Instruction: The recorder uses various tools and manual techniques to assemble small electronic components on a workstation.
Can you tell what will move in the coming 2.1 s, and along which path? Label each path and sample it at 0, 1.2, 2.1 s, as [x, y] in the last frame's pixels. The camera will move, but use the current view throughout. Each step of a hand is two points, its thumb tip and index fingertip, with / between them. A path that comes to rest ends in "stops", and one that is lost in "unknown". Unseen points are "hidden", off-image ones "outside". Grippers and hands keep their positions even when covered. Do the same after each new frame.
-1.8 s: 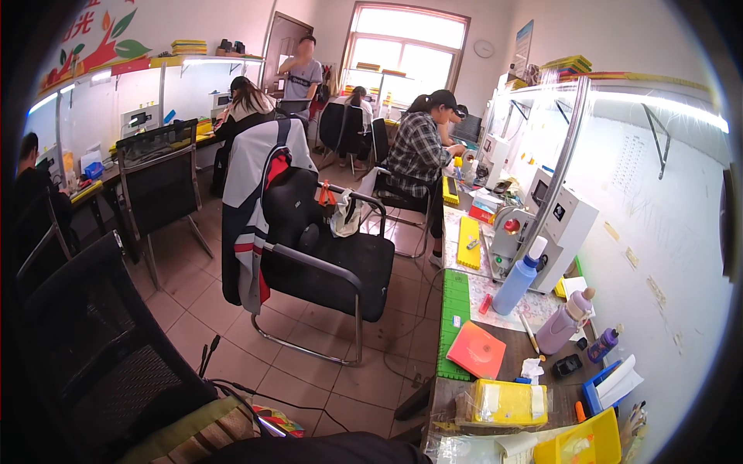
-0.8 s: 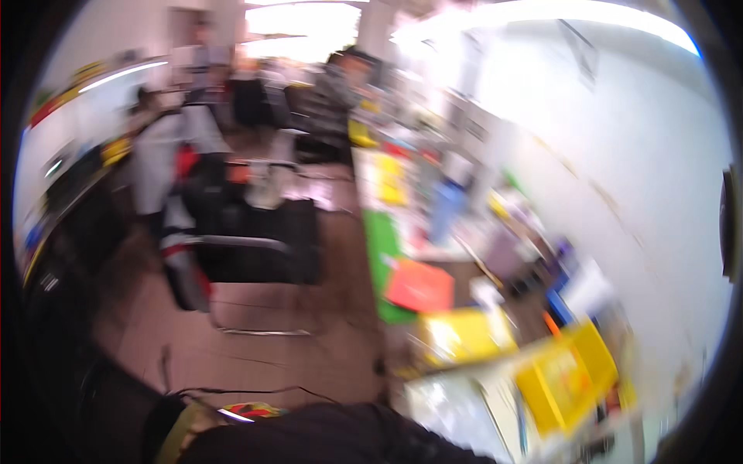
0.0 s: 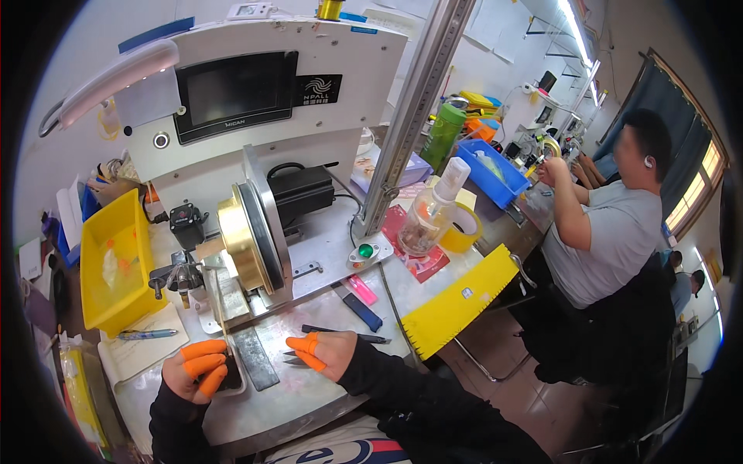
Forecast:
left hand: [223, 370]/[219, 361] [219, 373]/[216, 360] [173, 389]/[170, 384]

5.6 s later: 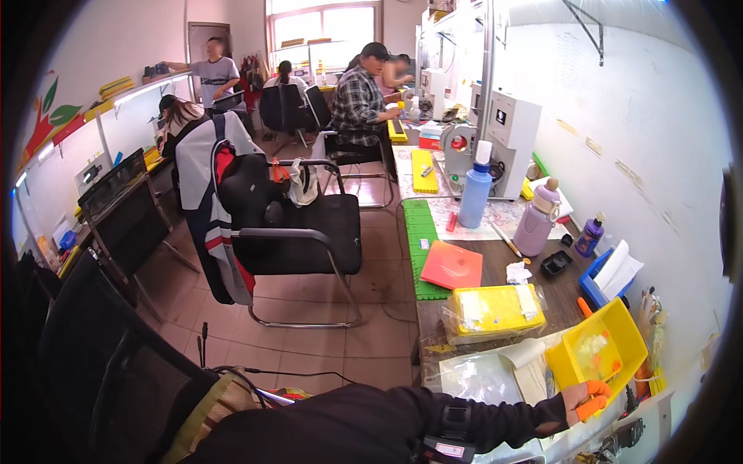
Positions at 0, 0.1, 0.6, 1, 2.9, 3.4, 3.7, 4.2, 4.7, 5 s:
left hand: [605, 399]/[608, 400] [588, 373]/[578, 439] [395, 180]/[412, 192] [409, 24]/[451, 34] [610, 451]/[607, 448] outside [603, 463]/[606, 460] [622, 410]/[617, 400] [325, 222]/[318, 221] [383, 226]/[377, 225]

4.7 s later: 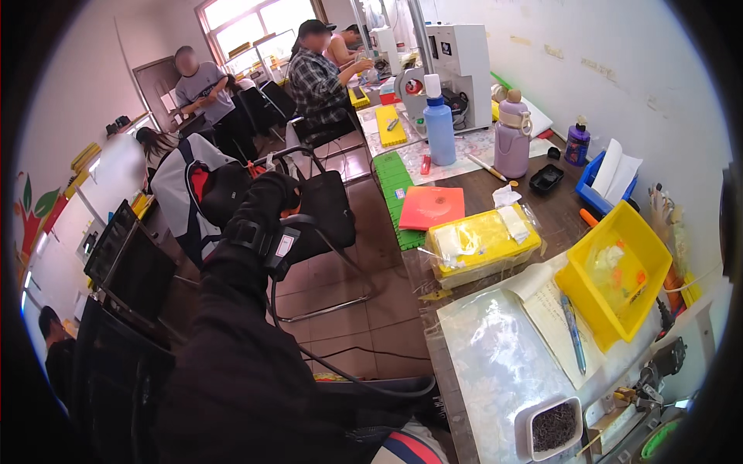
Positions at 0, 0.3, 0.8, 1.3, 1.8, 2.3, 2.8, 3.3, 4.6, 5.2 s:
black thread snips: hidden hidden hidden outside outside [608, 461] [600, 461] [603, 454] outside outside
left hand: [287, 209]/[280, 211] [339, 195]/[334, 196] [653, 353]/[658, 325] [641, 374]/[659, 357] [642, 393]/[654, 389] [619, 417]/[645, 388] [630, 392]/[638, 387] [679, 369]/[674, 380] [670, 222]/[673, 214] [585, 184]/[602, 185]
right hand: outside outside outside outside outside/[605, 461] [603, 463]/[617, 450] outside/[608, 453] [628, 450]/[608, 428] outside outside

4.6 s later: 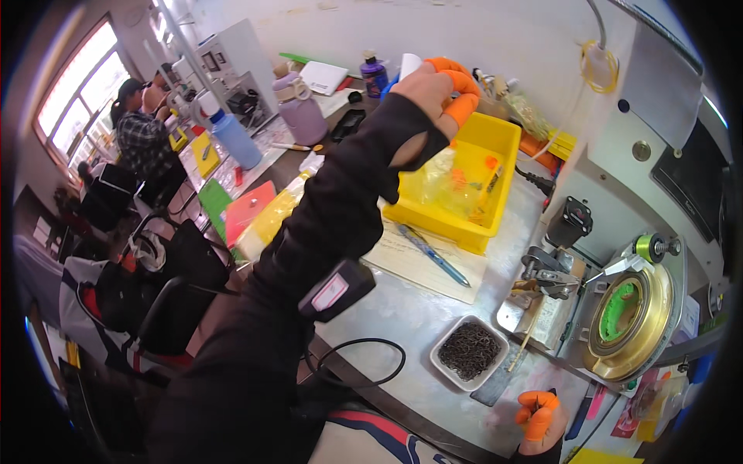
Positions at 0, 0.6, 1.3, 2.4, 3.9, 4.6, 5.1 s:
black thread snips: [549, 400] [541, 402] hidden hidden hidden hidden [529, 405]
left hand: [466, 98]/[471, 87] [360, 116]/[382, 106] [350, 197]/[346, 168] [579, 288]/[579, 267] [550, 355]/[568, 351] [554, 360]/[562, 358] [546, 354]/[558, 354]
right hand: [551, 412]/[523, 401] [523, 403]/[531, 391] [528, 399]/[553, 368] [622, 290]/[616, 276] [575, 370]/[573, 348] [610, 372]/[590, 326] unknown

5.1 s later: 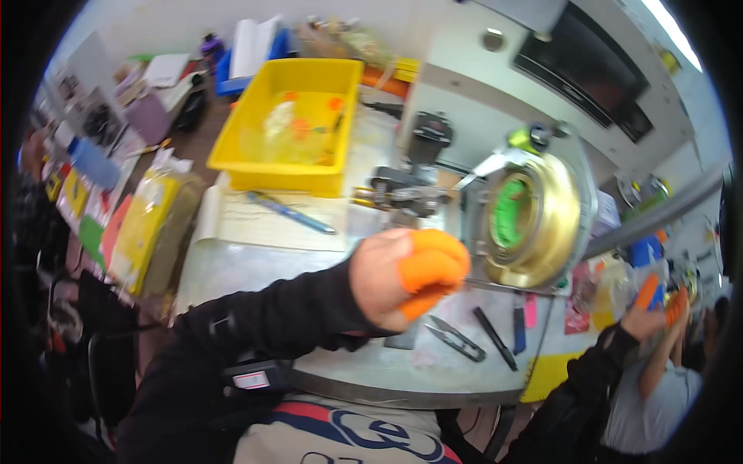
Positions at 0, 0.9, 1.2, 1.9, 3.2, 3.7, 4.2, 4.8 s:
black utility knife: [495, 338] [495, 338] [495, 338] [495, 338] [495, 338] [495, 338] [533, 321] [566, 328]
small white glue bottle with blue nozzle: hidden [613, 365] [569, 361] [559, 364] [673, 289] hidden hidden hidden
left hand: [442, 284]/[455, 280] [437, 298]/[438, 291] [432, 299]/[454, 290] [431, 306]/[452, 297] [410, 293]/[423, 288] [433, 279]/[454, 279] [434, 292]/[457, 287] [441, 296]/[430, 282]
right hand: [650, 274]/[677, 285] [606, 341]/[617, 324] [547, 393]/[581, 339] [547, 401]/[586, 338] [668, 281]/[691, 284] [570, 311]/[594, 291] [518, 331]/[530, 314] [600, 372]/[625, 299]

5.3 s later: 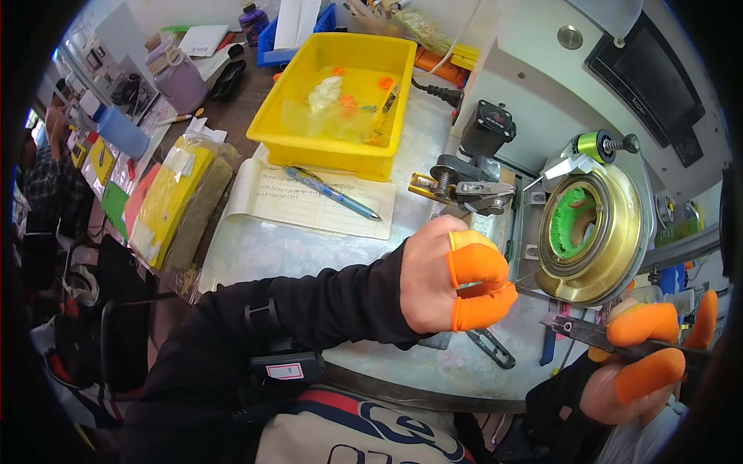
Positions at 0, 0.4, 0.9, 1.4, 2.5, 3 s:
black utility knife: [615, 340] [616, 307] [611, 309] [608, 309] [500, 345] [500, 345]
left hand: [491, 303]/[492, 295] [494, 303]/[491, 296] [493, 304]/[500, 288] [490, 306]/[511, 282] [548, 255]/[548, 244] [567, 206]/[566, 198]
right hand: [666, 351]/[693, 292] [609, 307]/[661, 247] [599, 308]/[654, 251] [595, 310]/[649, 251] [573, 303]/[584, 284] [581, 192]/[584, 175]

